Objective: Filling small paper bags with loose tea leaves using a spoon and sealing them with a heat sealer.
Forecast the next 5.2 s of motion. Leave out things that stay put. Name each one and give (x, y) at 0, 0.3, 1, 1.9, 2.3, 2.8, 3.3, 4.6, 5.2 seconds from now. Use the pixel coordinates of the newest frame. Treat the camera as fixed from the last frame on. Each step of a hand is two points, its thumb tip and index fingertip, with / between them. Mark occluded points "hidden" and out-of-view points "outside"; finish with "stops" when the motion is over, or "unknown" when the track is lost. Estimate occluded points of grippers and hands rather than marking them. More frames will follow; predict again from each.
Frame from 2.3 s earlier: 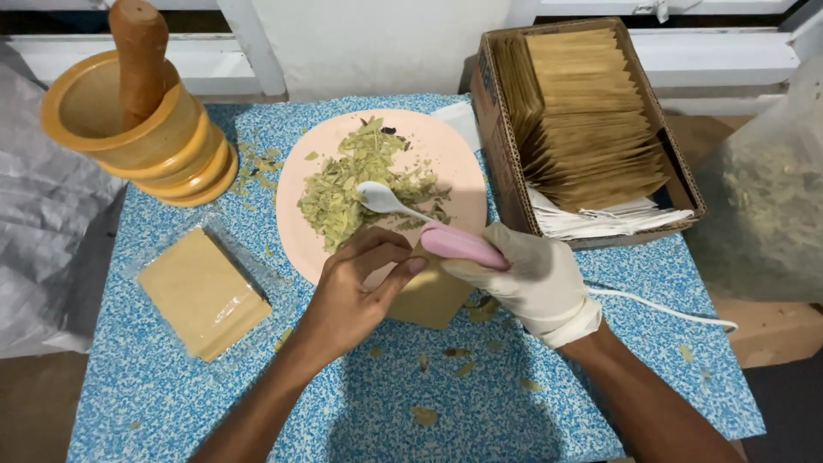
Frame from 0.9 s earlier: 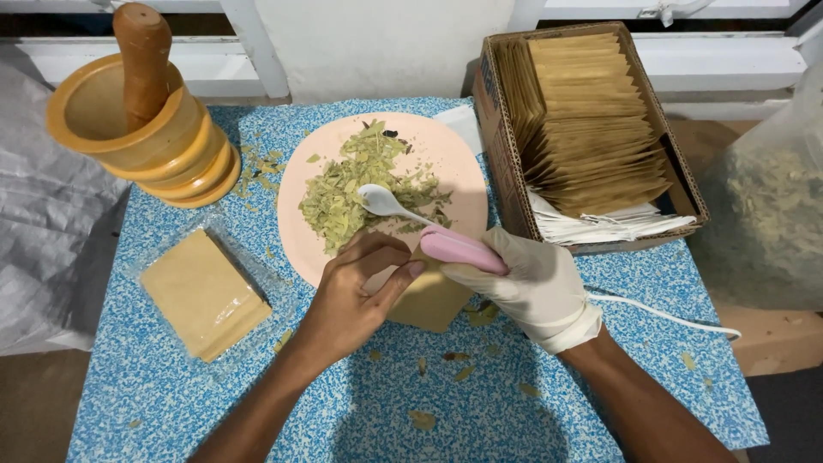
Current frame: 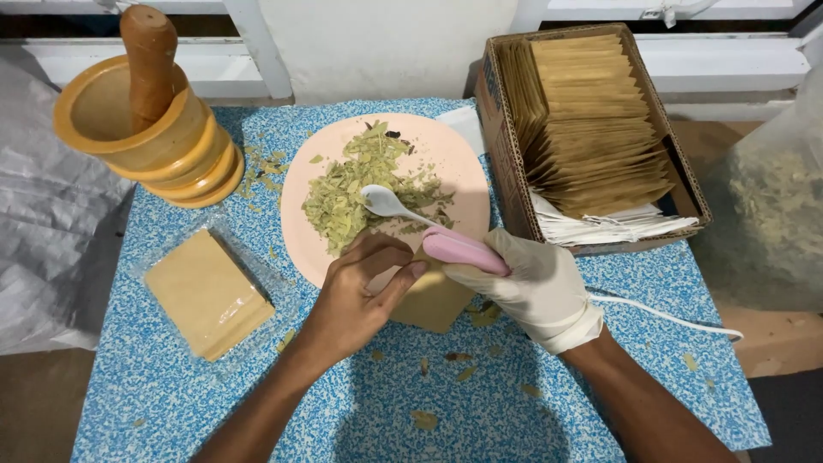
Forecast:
pink heat sealer: (498, 264) (499, 264) (499, 264) (496, 263) (496, 263) (496, 262) (499, 263) (512, 254) (515, 253)
small brown paper bag: (432, 292) (433, 293) (433, 293) (433, 292) (433, 293) (432, 292) (434, 292) (439, 272) (442, 264)
left hand: (421, 266)/(417, 272) (422, 266)/(418, 271) (423, 265)/(419, 271) (422, 266)/(418, 271) (424, 265)/(418, 270) (423, 264)/(420, 269) (423, 267)/(419, 270) (419, 272)/(405, 272) (420, 278)/(395, 277)
right hand: (455, 272)/(491, 278) (445, 274)/(484, 281) (455, 270)/(492, 278) (450, 270)/(489, 277) (452, 269)/(489, 278) (453, 271)/(491, 276) (455, 267)/(490, 275) (469, 252)/(492, 259) (467, 247)/(490, 256)

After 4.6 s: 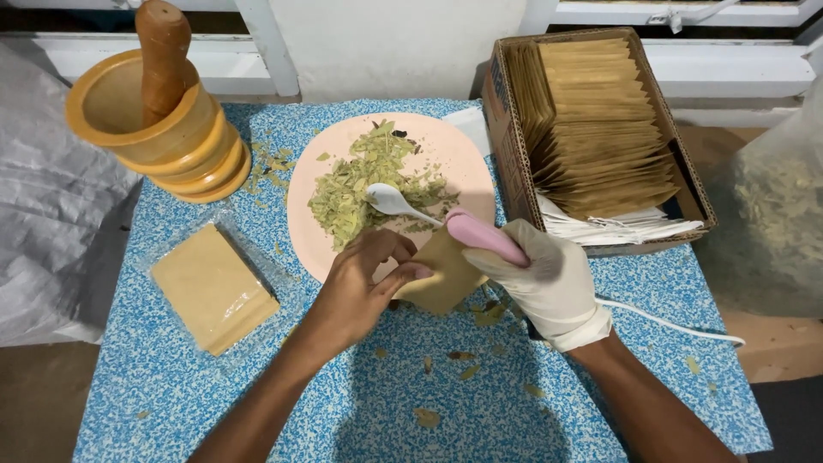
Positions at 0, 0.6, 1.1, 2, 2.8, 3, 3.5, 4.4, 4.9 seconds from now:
left hand: (424, 270)/(410, 269) (425, 276)/(400, 275) (418, 270)/(392, 271) (421, 266)/(412, 264) stops

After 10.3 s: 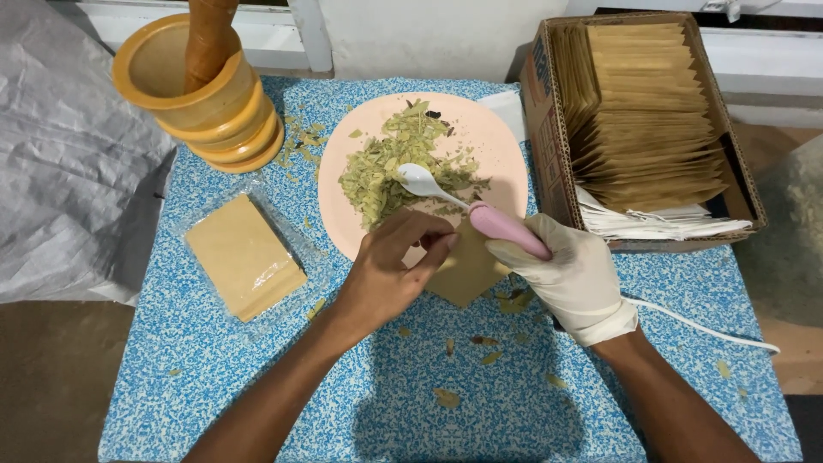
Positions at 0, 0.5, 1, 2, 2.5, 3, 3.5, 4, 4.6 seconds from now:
small brown paper bag: (464, 262) (466, 260) (470, 257) (473, 255) (472, 254) stops
left hand: (450, 240)/(452, 239) (452, 239)/(456, 236) (450, 243)/(450, 245) (453, 243)/(453, 243) (453, 245)/(450, 243) (452, 246)/(441, 246) (447, 251)/(436, 248) (450, 256)/(430, 250) (457, 243)/(442, 251)
right hand: (495, 243)/(517, 251) (498, 242)/(523, 249) (504, 240)/(530, 244) stops

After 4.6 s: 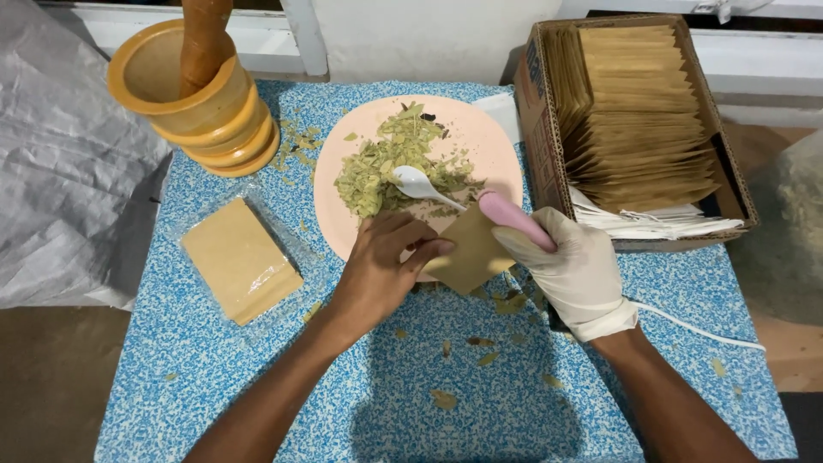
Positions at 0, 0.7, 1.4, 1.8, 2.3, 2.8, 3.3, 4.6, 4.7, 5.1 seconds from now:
pink heat sealer: (543, 239) (544, 240) (543, 240) (543, 240) (543, 241) (524, 252) (523, 248) (675, 314) (684, 319) (704, 328)
small brown paper bag: (468, 250) (469, 252) (468, 252) (468, 252) (467, 253) (456, 273) (457, 273) (458, 250) stops
left hand: (452, 245)/(438, 252) (447, 239)/(437, 251) (446, 242)/(444, 244) (448, 240)/(444, 239) (444, 241)/(445, 237) (449, 244)/(449, 241) (458, 244)/(451, 243) (437, 235)/(435, 233) stops
right hand: (501, 237)/(526, 241) (501, 237)/(523, 241) (500, 237)/(524, 244) (502, 236)/(527, 243) (501, 237)/(526, 241) (475, 258)/(503, 269) (475, 252)/(516, 261) (621, 324)/(686, 265) (627, 327)/(684, 262) (495, 280)/(518, 186)

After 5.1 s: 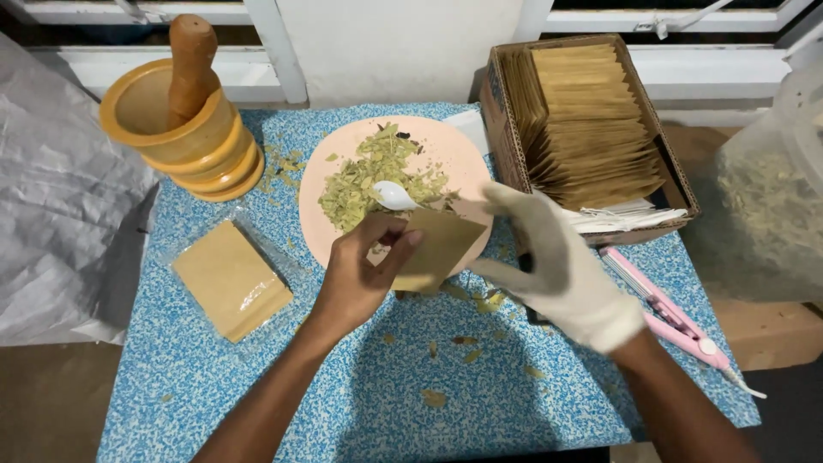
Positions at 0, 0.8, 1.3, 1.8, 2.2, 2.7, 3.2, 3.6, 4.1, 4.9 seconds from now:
small brown paper bag: (435, 250) (464, 223) (552, 179) (636, 118) (670, 74) (648, 54) (653, 45) (649, 44) (646, 40) (594, 69)
left hand: (415, 238)/(412, 239) (431, 224)/(433, 223) (511, 180)/(504, 180) (553, 143)/(542, 122) (528, 147)/(569, 113) (605, 126)/(586, 113) (600, 125)/(582, 101) (608, 124)/(586, 105) (610, 125)/(587, 106) (598, 128)/(585, 104)
right hand: (470, 277)/(484, 191) (470, 223)/(485, 155) (530, 182)/(513, 180) (655, 115)/(656, 98) (703, 72)/(703, 63) (682, 58)/(678, 46) (685, 47)/(682, 32) (681, 46)/(677, 31) (679, 44)/(671, 34) (632, 58)/(625, 58)

